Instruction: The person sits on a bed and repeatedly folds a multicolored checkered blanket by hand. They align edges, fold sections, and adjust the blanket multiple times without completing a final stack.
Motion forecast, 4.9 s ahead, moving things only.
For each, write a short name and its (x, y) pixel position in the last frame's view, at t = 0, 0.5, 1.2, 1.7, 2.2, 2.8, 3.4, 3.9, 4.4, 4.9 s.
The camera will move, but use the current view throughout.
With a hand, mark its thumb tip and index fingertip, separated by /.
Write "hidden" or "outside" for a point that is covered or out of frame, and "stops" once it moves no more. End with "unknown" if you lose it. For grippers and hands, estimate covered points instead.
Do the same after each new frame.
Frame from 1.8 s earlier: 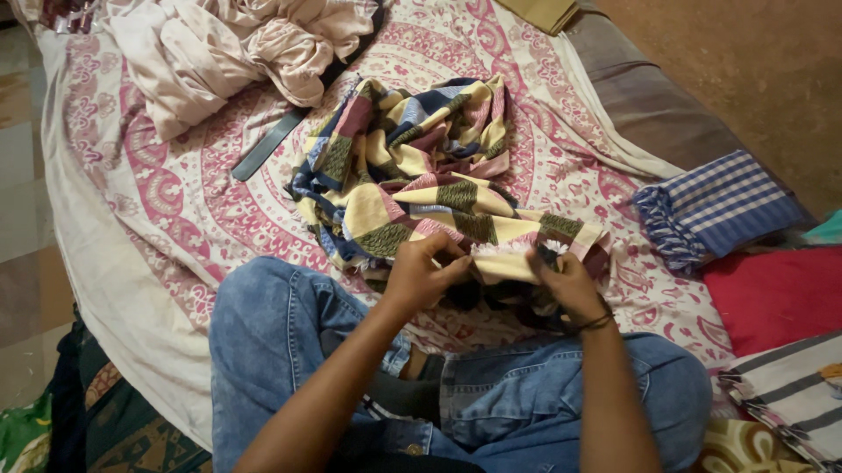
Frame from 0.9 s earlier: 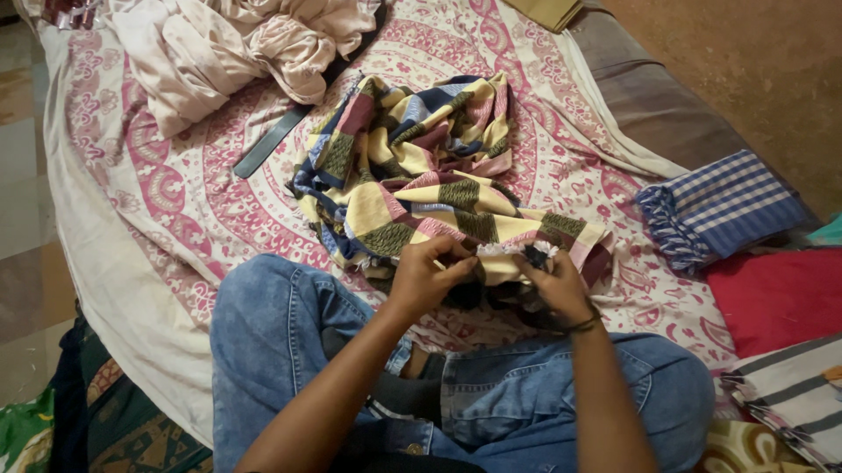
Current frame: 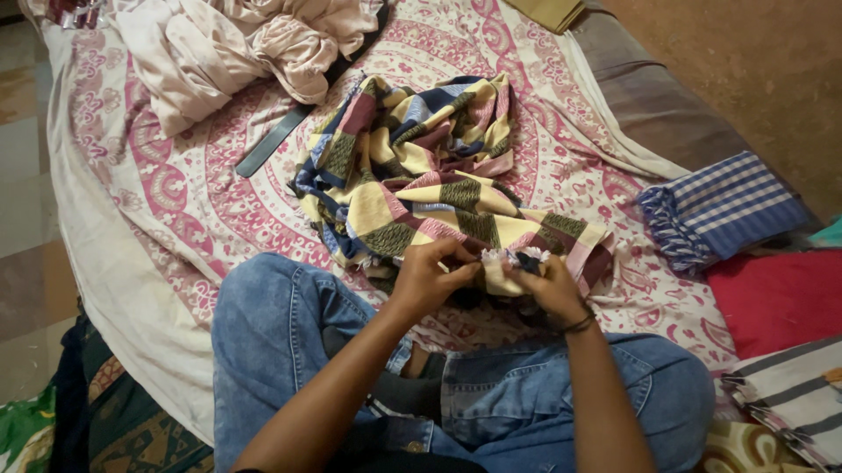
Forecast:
left hand: (477, 267)/(469, 261) (478, 274)/(472, 269) (485, 275)/(479, 269) (474, 261)/(468, 242) (491, 292)/(466, 268) (454, 254)/(454, 240) (436, 218)/(446, 216) (450, 307)/(451, 301) (453, 291)/(448, 287) (407, 260)/(402, 258)
right hand: (508, 271)/(508, 269) (500, 276)/(510, 271) (502, 278)/(512, 279) (528, 259)/(529, 246) (577, 249)/(584, 233) (575, 246)/(581, 232) (578, 250)/(580, 234) (585, 252)/(592, 231) (585, 246)/(591, 230) (572, 235)/(581, 231)

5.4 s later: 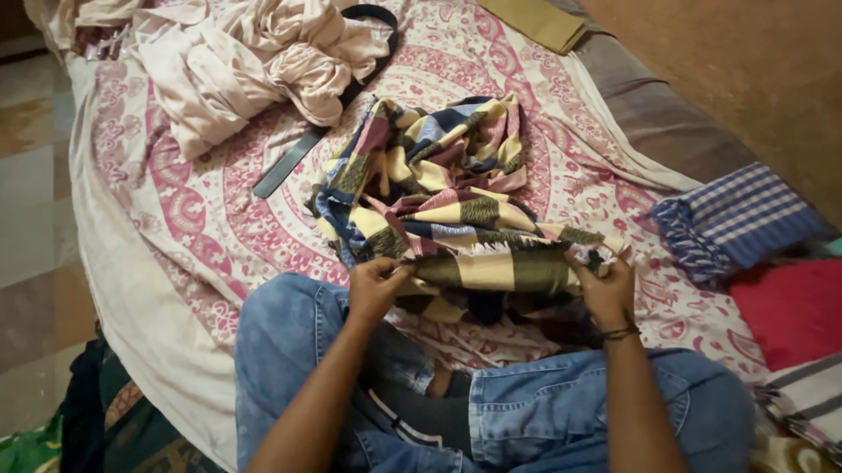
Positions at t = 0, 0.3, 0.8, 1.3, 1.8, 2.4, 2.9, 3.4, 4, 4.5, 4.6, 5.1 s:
left hand: (409, 268)/(403, 274) (409, 262)/(401, 262) (409, 241)/(402, 242) (404, 239)/(395, 245) (406, 241)/(400, 240) (416, 243)/(409, 241) (409, 240)/(404, 239) (411, 251)/(418, 248) (438, 256)/(423, 256) (439, 251)/(435, 239) (434, 247)/(429, 243) (429, 242)/(426, 240)
right hand: (571, 258)/(579, 249) (561, 257)/(572, 250) (562, 253)/(571, 247) (562, 255)/(569, 251) (564, 253)/(572, 250) (578, 251)/(589, 242) (572, 249)/(582, 245) (566, 250)/(575, 247) (565, 256)/(569, 251) (561, 260)/(566, 256) (557, 258)/(578, 280) (555, 259)/(563, 284)

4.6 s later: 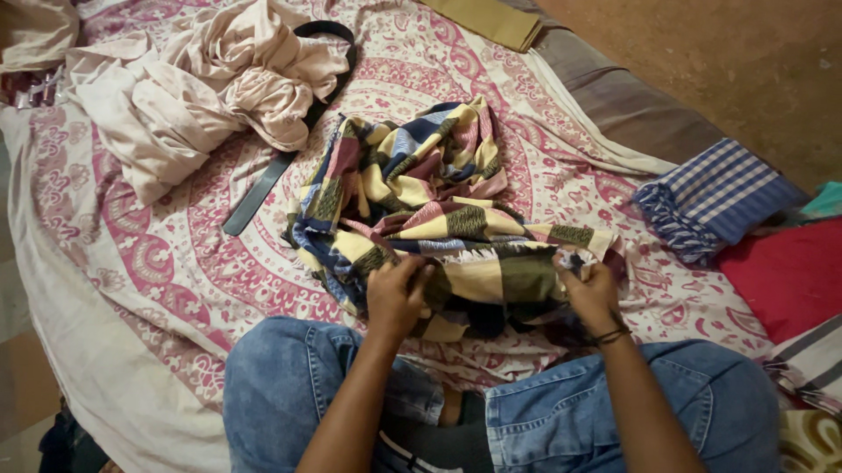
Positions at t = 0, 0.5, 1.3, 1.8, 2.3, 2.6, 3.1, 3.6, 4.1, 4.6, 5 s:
left hand: (430, 270)/(424, 266) (425, 267)/(421, 265) (452, 280)/(439, 267) (450, 278)/(445, 271) (453, 285)/(450, 274) (473, 281)/(467, 275) (477, 288)/(471, 284) (496, 295)/(475, 284) (487, 290)/(482, 285) (482, 291)/(477, 277) (487, 287)/(478, 278)
right hand: (555, 260)/(579, 279) (553, 262)/(565, 286) (536, 279)/(569, 292) (534, 280)/(563, 293) (519, 292)/(523, 283) (522, 281)/(523, 278) (515, 285)/(521, 285) (523, 287)/(528, 277) (514, 280)/(514, 267) (501, 288)/(506, 267) (504, 291)/(505, 271)

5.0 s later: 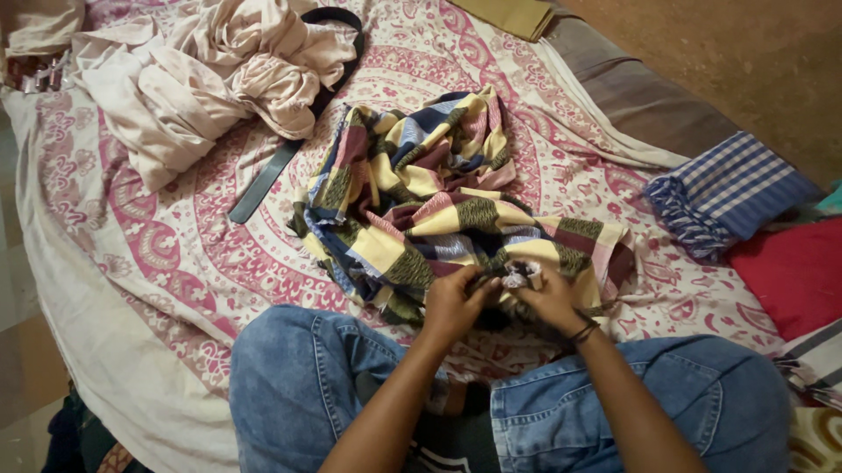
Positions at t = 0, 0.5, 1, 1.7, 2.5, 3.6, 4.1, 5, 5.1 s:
multicolored checkered blanket: (438, 218) (437, 217) (437, 218) (437, 220) (439, 220) (453, 231) (475, 234) stops
left hand: (496, 282)/(487, 272) (493, 282)/(481, 270) (494, 277)/(487, 272) (481, 279)/(479, 268) (495, 284)/(489, 275) (486, 313)/(488, 298) (431, 279)/(427, 276) (345, 238)/(343, 236) (319, 232)/(314, 235)
right hand: (512, 286)/(513, 266) (516, 283)/(515, 259) (511, 279)/(511, 258) (531, 284)/(525, 263) (517, 291)/(517, 273) (610, 257)/(612, 226) (665, 239)/(678, 226) (674, 233)/(689, 222) (677, 234)/(694, 221)

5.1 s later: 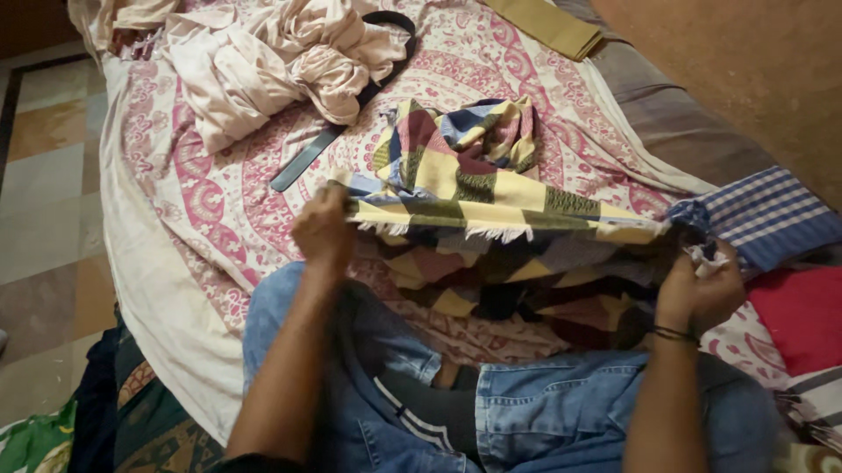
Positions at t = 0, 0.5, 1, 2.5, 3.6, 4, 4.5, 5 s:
multicolored checkered blanket: (484, 226) (466, 230) (471, 218) (466, 219) (460, 213) stops
left hand: (346, 198)/(341, 200) (297, 204)/(290, 179) (496, 229)/(499, 214) (505, 269)/(508, 251) (515, 240)/(515, 237) (504, 237)/(499, 231) (514, 276)/(525, 268) (507, 266)/(513, 257)
right hand: (687, 250)/(706, 239) (681, 253)/(697, 244) (672, 250)/(691, 242) (666, 241)/(685, 236) (659, 241)/(682, 233) stops

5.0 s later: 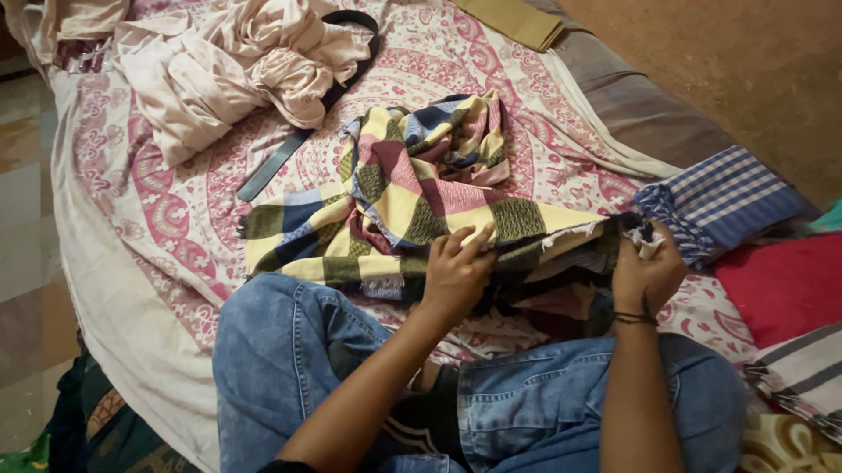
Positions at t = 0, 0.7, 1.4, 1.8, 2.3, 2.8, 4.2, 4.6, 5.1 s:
left hand: (485, 264)/(490, 254) (456, 232)/(456, 223) (459, 228)/(454, 227) (459, 227)/(452, 225) (458, 236)/(456, 224) (449, 241)/(454, 232) (441, 229)/(446, 226) (473, 236)/(472, 234) (473, 231)/(468, 232)
right hand: (627, 230)/(647, 221) (612, 234)/(631, 211) (611, 234)/(627, 215) (610, 236)/(626, 217) (604, 243)/(611, 224) (592, 247)/(595, 226) (562, 248)/(570, 246) (552, 247)/(562, 233) (535, 250)/(534, 240)

